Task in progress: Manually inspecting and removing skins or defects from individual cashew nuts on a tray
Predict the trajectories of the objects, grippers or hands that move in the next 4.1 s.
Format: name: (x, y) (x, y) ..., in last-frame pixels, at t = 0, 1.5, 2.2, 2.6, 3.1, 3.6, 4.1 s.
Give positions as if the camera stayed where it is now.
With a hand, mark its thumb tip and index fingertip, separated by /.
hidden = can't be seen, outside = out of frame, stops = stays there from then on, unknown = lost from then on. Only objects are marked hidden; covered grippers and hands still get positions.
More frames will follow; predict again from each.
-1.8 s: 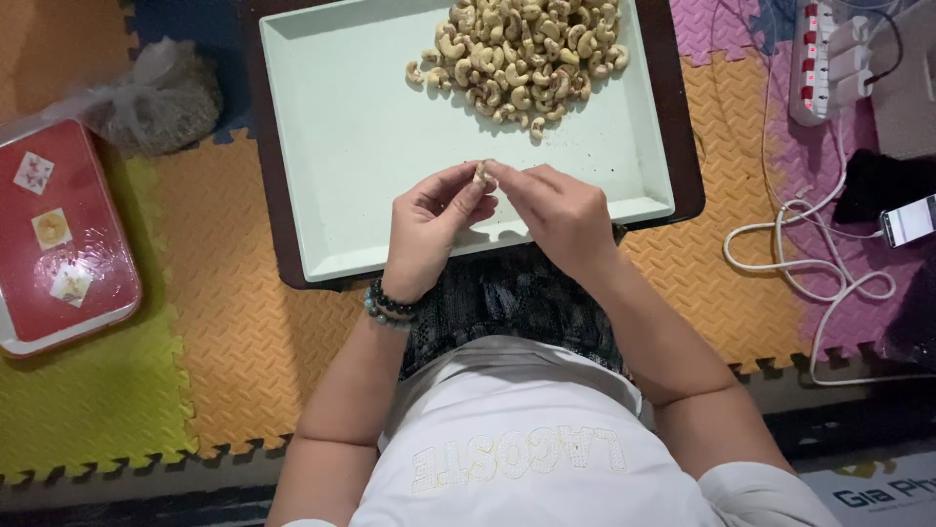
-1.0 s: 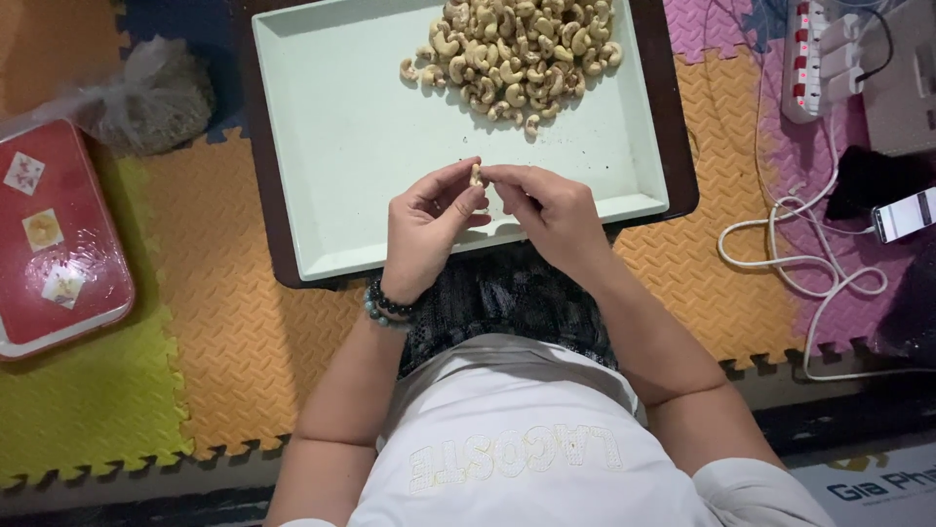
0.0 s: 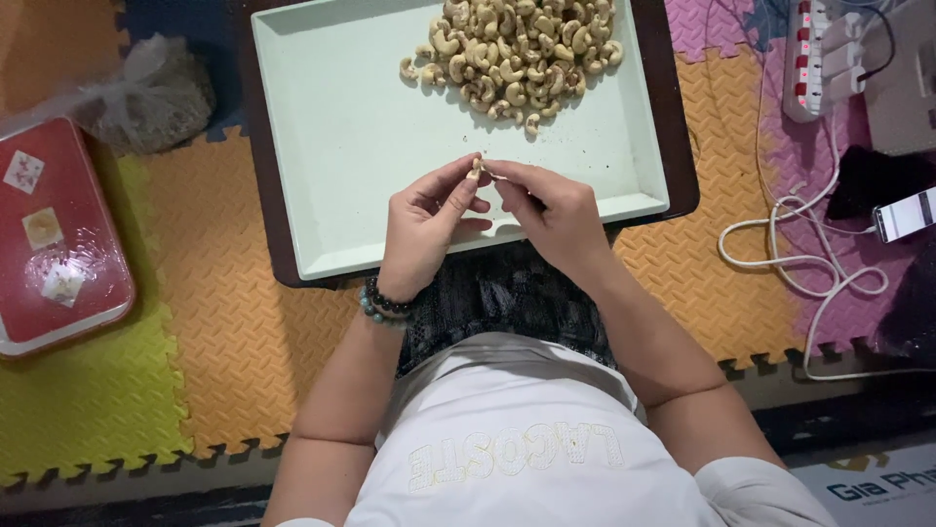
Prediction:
cashew nut: (475, 167) (476, 172) (469, 165) (471, 167) (473, 166) (357, 91) (333, 85)
small black-handled knife: (532, 199) (532, 194) (527, 196) (531, 194) (531, 198) (590, 134) (578, 139)
left hand: (472, 179)/(475, 154) (470, 179)/(481, 160) (464, 173)/(473, 157) (466, 172)/(475, 159) (469, 172)/(476, 160) (363, 110)/(359, 82) (331, 96)/(331, 77)
right hand: (503, 181)/(487, 166) (497, 175)/(486, 163) (495, 180)/(482, 164) (499, 175)/(485, 162) (493, 180)/(482, 167) (541, 111)/(532, 69) (536, 132)/(519, 83)

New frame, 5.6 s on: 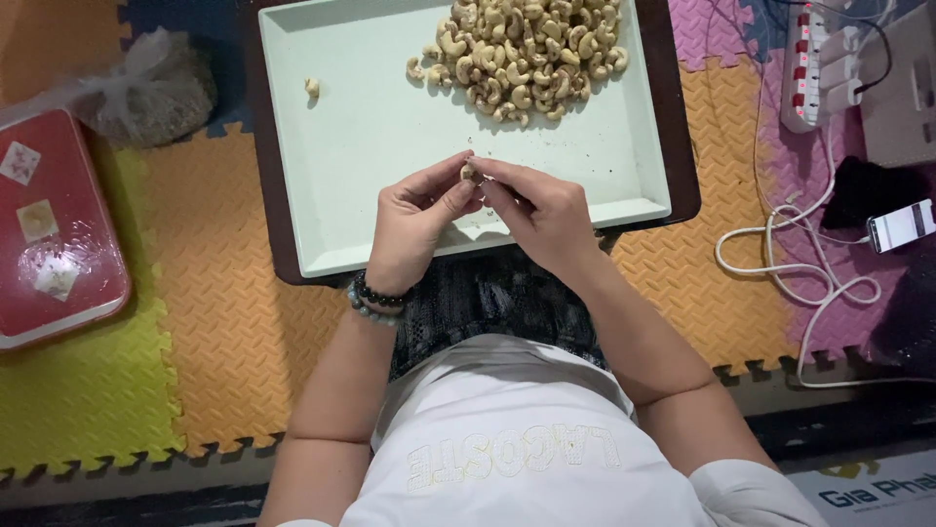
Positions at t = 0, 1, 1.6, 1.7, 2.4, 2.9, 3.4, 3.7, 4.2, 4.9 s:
right hand: (491, 180)/(475, 156) (486, 184)/(476, 169) (491, 179)/(478, 168) (489, 187)/(478, 171) (490, 193)/(479, 174) (490, 186)/(479, 173) (487, 190)/(478, 177) (490, 194)/(479, 176) (499, 177)/(484, 163) (494, 191)/(484, 167)

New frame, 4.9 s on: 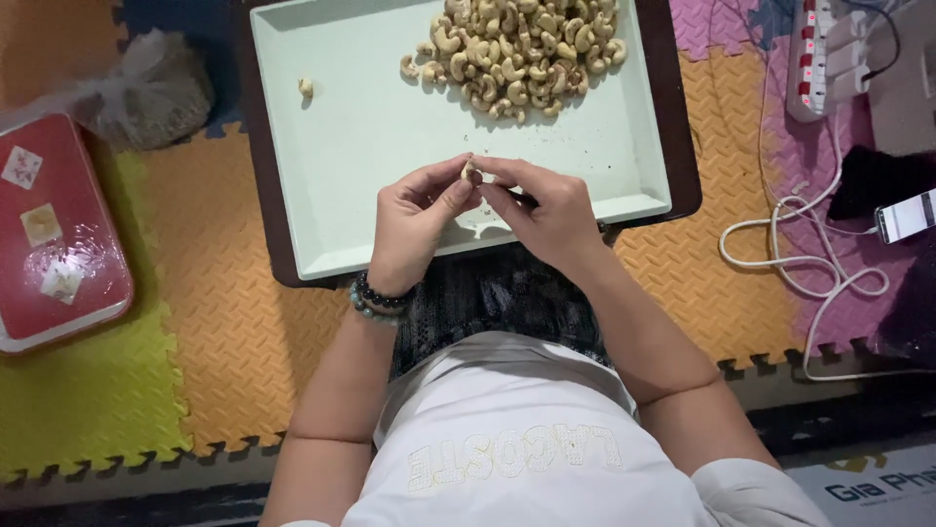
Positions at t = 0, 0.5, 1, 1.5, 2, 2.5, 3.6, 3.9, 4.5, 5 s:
left hand: (467, 182)/(466, 158) (475, 175)/(471, 152) (468, 169)/(469, 145) (476, 170)/(468, 145) (478, 172)/(470, 146) (460, 160)/(453, 145) (469, 171)/(470, 143) (467, 170)/(472, 152) (472, 171)/(469, 146) (470, 170)/(466, 141)
right hand: (487, 185)/(476, 161) (489, 169)/(477, 153) (487, 168)/(477, 145) (484, 168)/(475, 148) (490, 163)/(474, 152) (498, 160)/(481, 150) (487, 165)/(473, 148) stops

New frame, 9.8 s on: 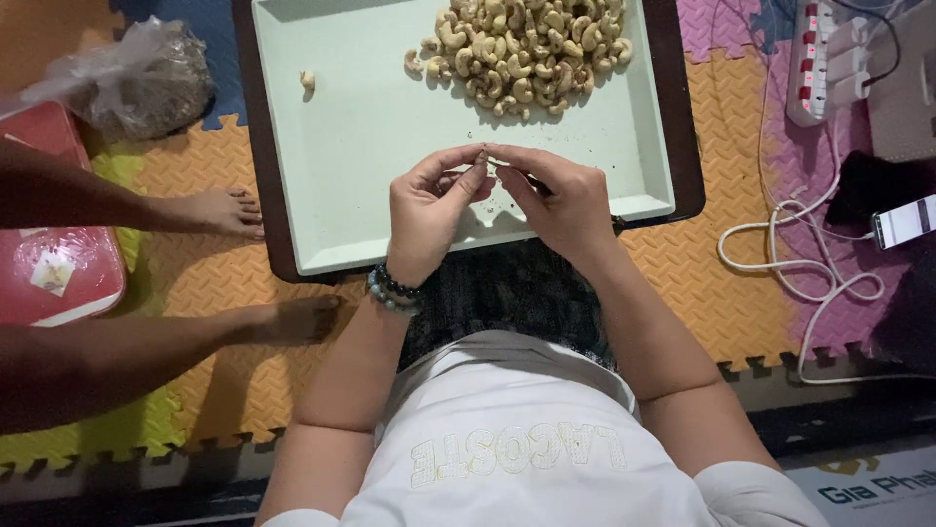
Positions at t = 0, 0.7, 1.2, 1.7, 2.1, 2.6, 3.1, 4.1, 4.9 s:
left hand: (484, 167)/(481, 149) (485, 166)/(481, 153) (485, 163)/(480, 149) (487, 164)/(481, 151) (482, 156)/(475, 136) (489, 165)/(480, 142) (477, 156)/(482, 141) (466, 151)/(479, 150) (467, 153)/(477, 141)
right hand: (505, 169)/(493, 149) (508, 163)/(492, 154) (503, 164)/(491, 146) (503, 164)/(489, 149) (508, 149)/(495, 137) (500, 157)/(490, 139) (509, 155)/(496, 140) (501, 166)/(485, 161) (501, 167)/(488, 151)

